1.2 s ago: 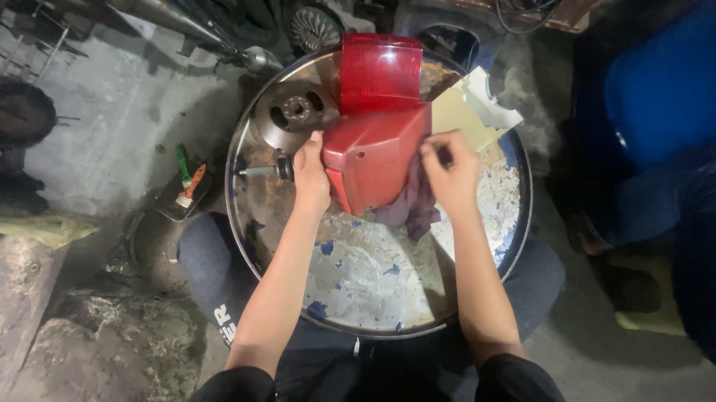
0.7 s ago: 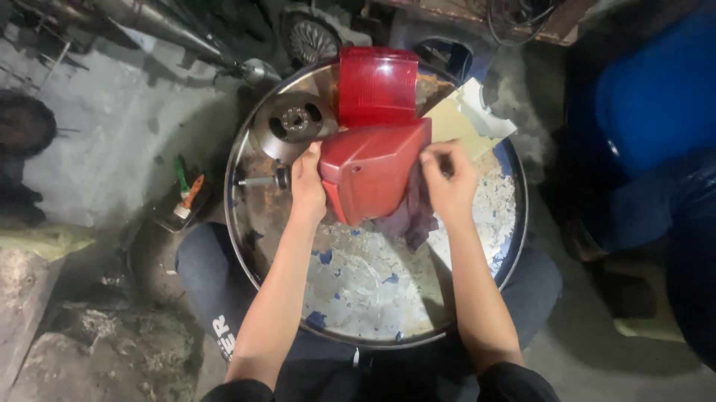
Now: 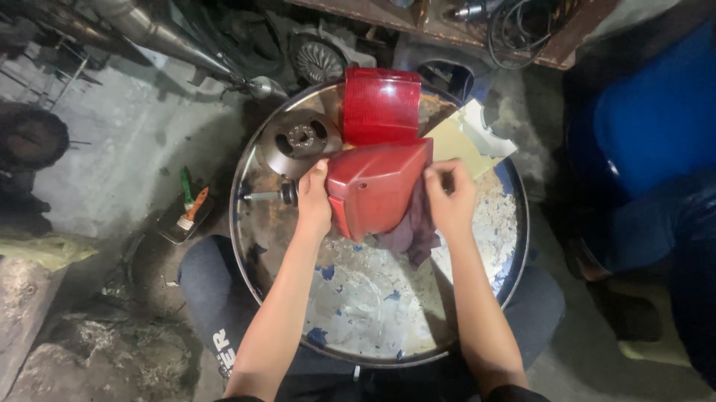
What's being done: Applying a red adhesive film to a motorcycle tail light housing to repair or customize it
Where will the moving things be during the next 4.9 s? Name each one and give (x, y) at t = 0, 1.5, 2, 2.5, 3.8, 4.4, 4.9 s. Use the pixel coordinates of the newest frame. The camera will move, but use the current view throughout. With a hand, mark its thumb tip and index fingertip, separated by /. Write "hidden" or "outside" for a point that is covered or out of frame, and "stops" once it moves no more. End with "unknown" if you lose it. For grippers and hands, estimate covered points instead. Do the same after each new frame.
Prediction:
right hand: (430, 170)/(432, 167) (400, 195)/(404, 187) (416, 181)/(419, 176) (402, 194)/(407, 187) (403, 187)/(407, 181) (405, 191)/(407, 185) (414, 174)/(414, 170)

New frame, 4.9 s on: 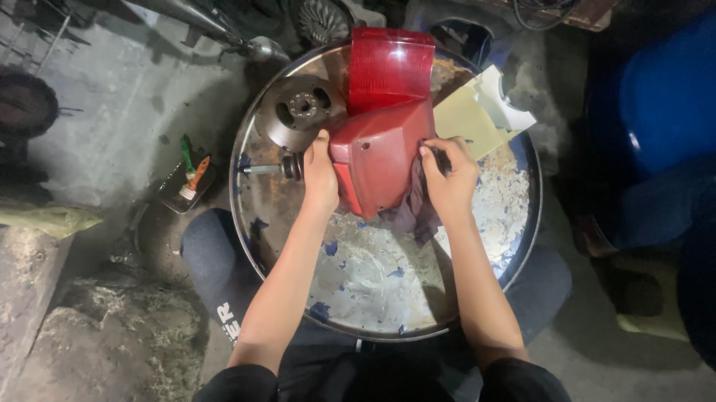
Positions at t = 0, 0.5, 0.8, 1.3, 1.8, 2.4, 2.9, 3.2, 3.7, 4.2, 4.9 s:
red tail light housing with screw holes: (379, 154) (381, 155) (382, 156) (367, 141) (359, 129) (366, 131) (364, 130) (364, 126) (361, 123) (357, 123) (353, 127)
left hand: (328, 132)/(342, 135) (327, 135)/(340, 133) (323, 137)/(336, 137) (300, 130)/(314, 133) (287, 130)/(302, 127) (290, 135)/(310, 129) (287, 134)/(318, 119) (296, 135)/(317, 122) (297, 142)/(317, 129) stops
right hand: (425, 149)/(425, 145) (414, 172)/(415, 163) (413, 178)/(417, 167) (436, 157)/(440, 151) (397, 175)/(401, 172) (421, 159)/(423, 157) (388, 181)/(391, 178) (402, 171)/(403, 170) (391, 183)/(393, 182) (394, 188)/(397, 189) (383, 204)/(389, 204)

